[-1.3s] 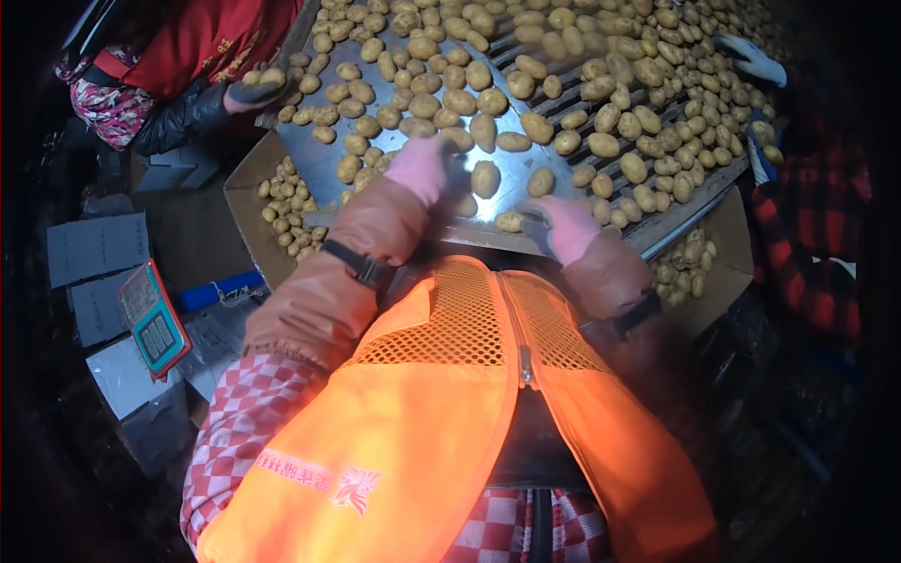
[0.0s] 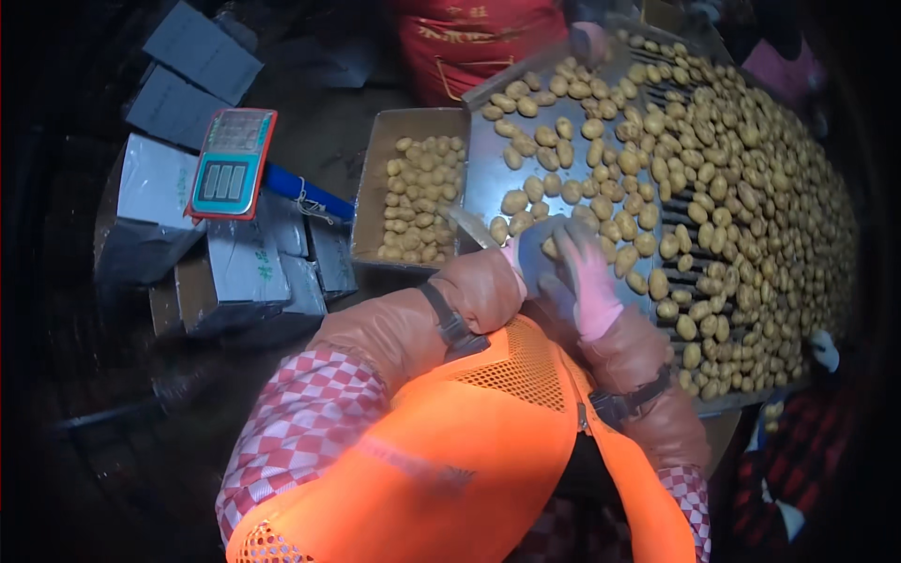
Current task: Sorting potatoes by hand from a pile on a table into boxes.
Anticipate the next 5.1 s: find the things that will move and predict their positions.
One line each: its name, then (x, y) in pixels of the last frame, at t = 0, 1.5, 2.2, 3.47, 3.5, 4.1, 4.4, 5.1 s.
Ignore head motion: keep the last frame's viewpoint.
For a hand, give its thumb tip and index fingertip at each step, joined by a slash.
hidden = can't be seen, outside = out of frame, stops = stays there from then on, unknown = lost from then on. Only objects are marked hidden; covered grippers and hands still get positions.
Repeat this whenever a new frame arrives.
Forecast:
left hand: (574, 264)/(586, 235) (499, 238)/(501, 200) (619, 319)/(656, 296) (651, 295)/(682, 267) (653, 298)/(684, 271) (653, 302)/(678, 279) (700, 261)/(694, 259) (676, 241)/(689, 271)
right hand: (545, 278)/(558, 227) (635, 294)/(656, 274) (645, 354)/(660, 342) (706, 332)/(713, 318) (716, 331)/(724, 318) (710, 278)/(723, 277) (713, 301)/(730, 295) (740, 281)/(752, 263)

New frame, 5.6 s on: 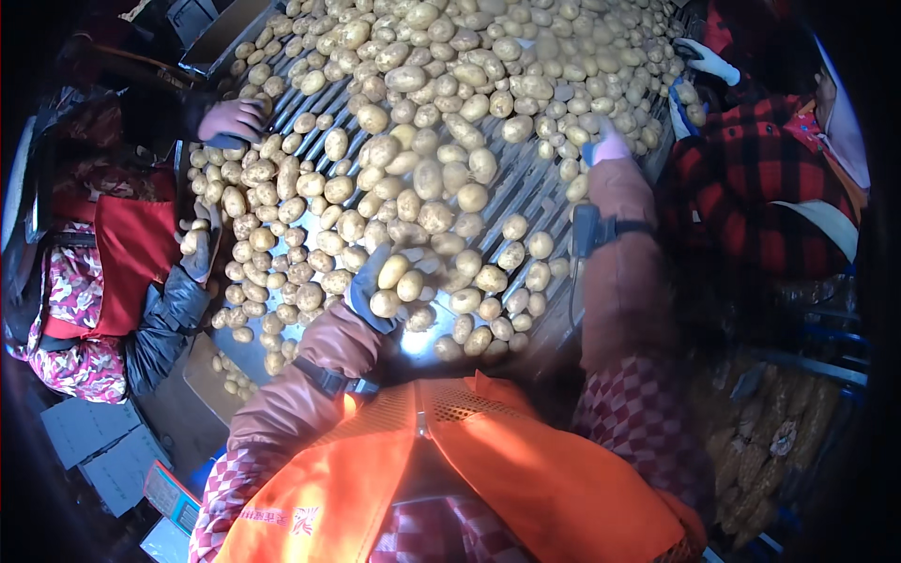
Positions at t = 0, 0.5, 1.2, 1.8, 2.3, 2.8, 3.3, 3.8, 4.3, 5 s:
handful of yellow potatoes: (396, 286) (404, 285) (413, 309) (397, 314) (241, 380) hidden hidden hidden hidden hidden
handful of yellow potatoes: hidden hidden hidden hidden (590, 256) (583, 275) (575, 294) (593, 333) (465, 318) (318, 468)
left hand: (384, 247)/(427, 253) (393, 245)/(432, 246) (423, 302)/(443, 276) (396, 313)/(419, 296) (230, 379)/(234, 370) (218, 367)/(215, 354) (437, 362)/(446, 345) (445, 327)/(467, 296) (408, 336)/(425, 318) (292, 440)/(300, 425)
right hand: (580, 136)/(581, 122) (477, 208)/(482, 192) (413, 318)/(430, 267) (516, 230)/(521, 196) (609, 255)/(592, 232) (524, 252)/(507, 232) (605, 270)/(580, 247) (622, 322)/(601, 299) (493, 292)/(455, 272) (301, 467)/(298, 460)

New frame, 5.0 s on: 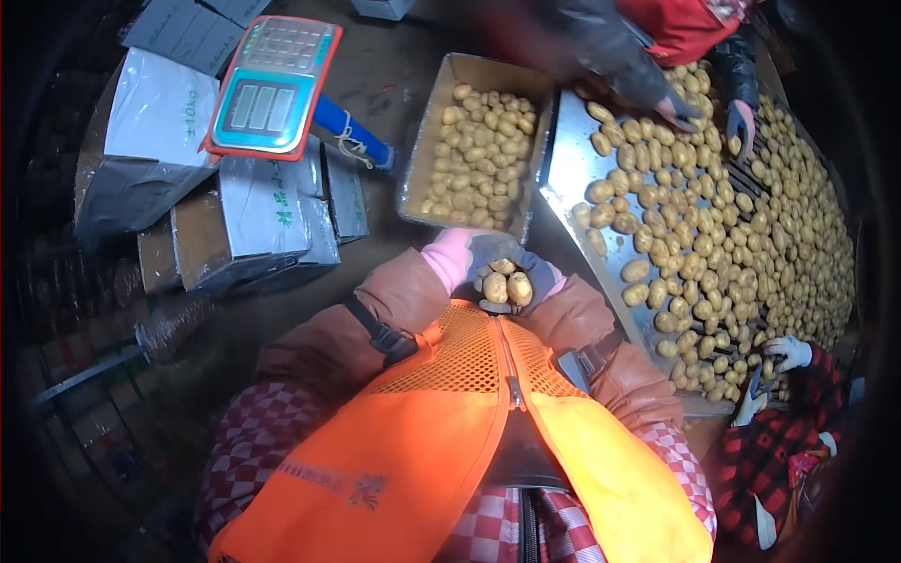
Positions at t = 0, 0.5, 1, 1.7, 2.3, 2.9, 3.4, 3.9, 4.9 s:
handful of yellow potatoes: (505, 284) (500, 213) hidden hidden hidden hidden hidden hidden hidden
left hand: (490, 229)/(509, 232) (368, 239)/(359, 218) (399, 221)/(399, 212) (438, 187)/(442, 170) (487, 207)/(502, 184) (455, 166)/(462, 153) (479, 190)/(482, 177) (474, 193)/(481, 184) (475, 139)/(485, 141)
right hand: (504, 265)/(480, 250) (507, 178)/(498, 180) (526, 196)/(517, 180) (581, 244)/(601, 221) stops

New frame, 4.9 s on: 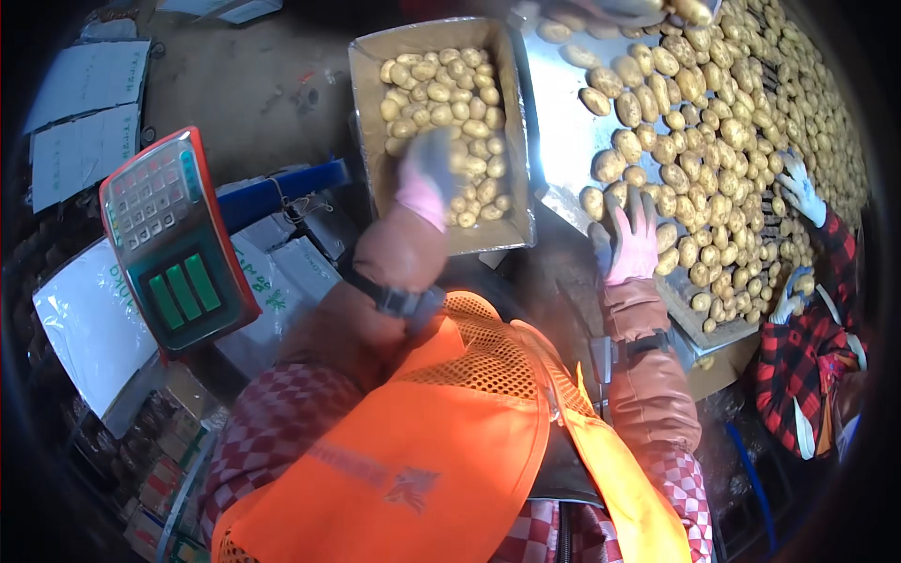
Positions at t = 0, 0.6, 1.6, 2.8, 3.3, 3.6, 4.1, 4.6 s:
left hand: (432, 136)/(444, 128) (476, 215)/(474, 182) (371, 233)/(355, 231) (361, 243)/(360, 243) (369, 245)/(370, 246) (374, 240)/(376, 240) (362, 228)/(362, 229) (389, 212)/(379, 199)
right hand: (597, 228)/(610, 194) (601, 226)/(613, 192) (595, 203)/(605, 174) (605, 206)/(612, 182) (612, 203)/(627, 176) (611, 201)/(630, 172) (612, 197)/(630, 168) (614, 208)/(632, 178)

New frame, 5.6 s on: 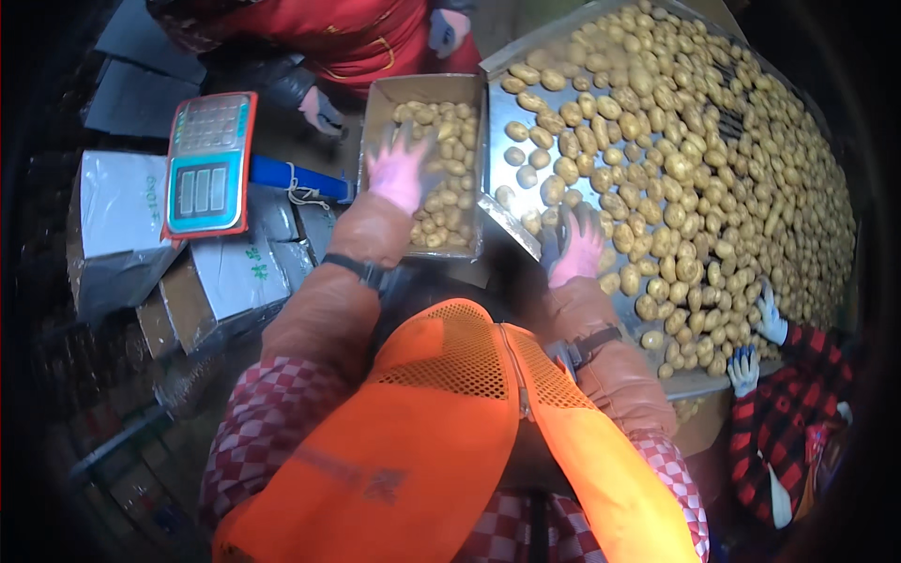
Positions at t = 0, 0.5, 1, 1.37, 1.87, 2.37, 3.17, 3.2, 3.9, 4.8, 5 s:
left hand: (439, 170)/(435, 133) (345, 253)/(341, 250) (358, 226)/(379, 230) (370, 237)/(370, 236) (346, 260)/(345, 264) (342, 289)/(343, 292) (351, 274)/(354, 275) (351, 270)/(354, 271) (390, 214)/(369, 200) (403, 232)/(412, 236) (404, 182)/(416, 181)
right hand: (548, 233)/(566, 208) (555, 230)/(569, 200) (559, 226)/(572, 199) (557, 226)/(570, 199) (560, 193)/(566, 173) (529, 153)/(542, 135) (497, 277)/(488, 260) (495, 277)/(488, 259) (493, 252)/(496, 244) (431, 232)/(430, 219) (441, 219)/(442, 192)

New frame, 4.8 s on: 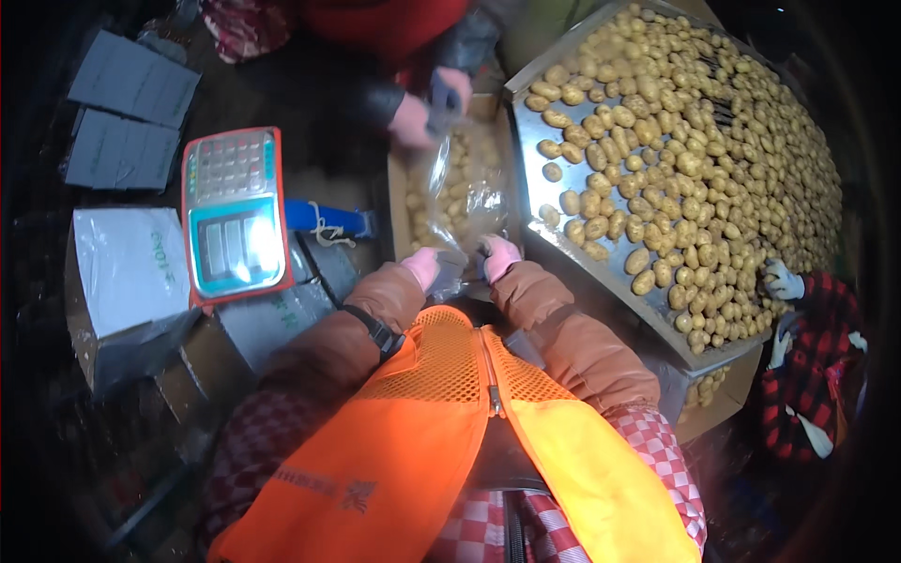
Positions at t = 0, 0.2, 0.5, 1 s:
left hand: (434, 259)/(442, 262) (431, 209)/(442, 206) (453, 283)/(456, 273) (443, 268)/(431, 245)
right hand: (471, 256)/(467, 244) (488, 245)/(485, 217) (579, 266)/(589, 244) (698, 300)/(705, 273)

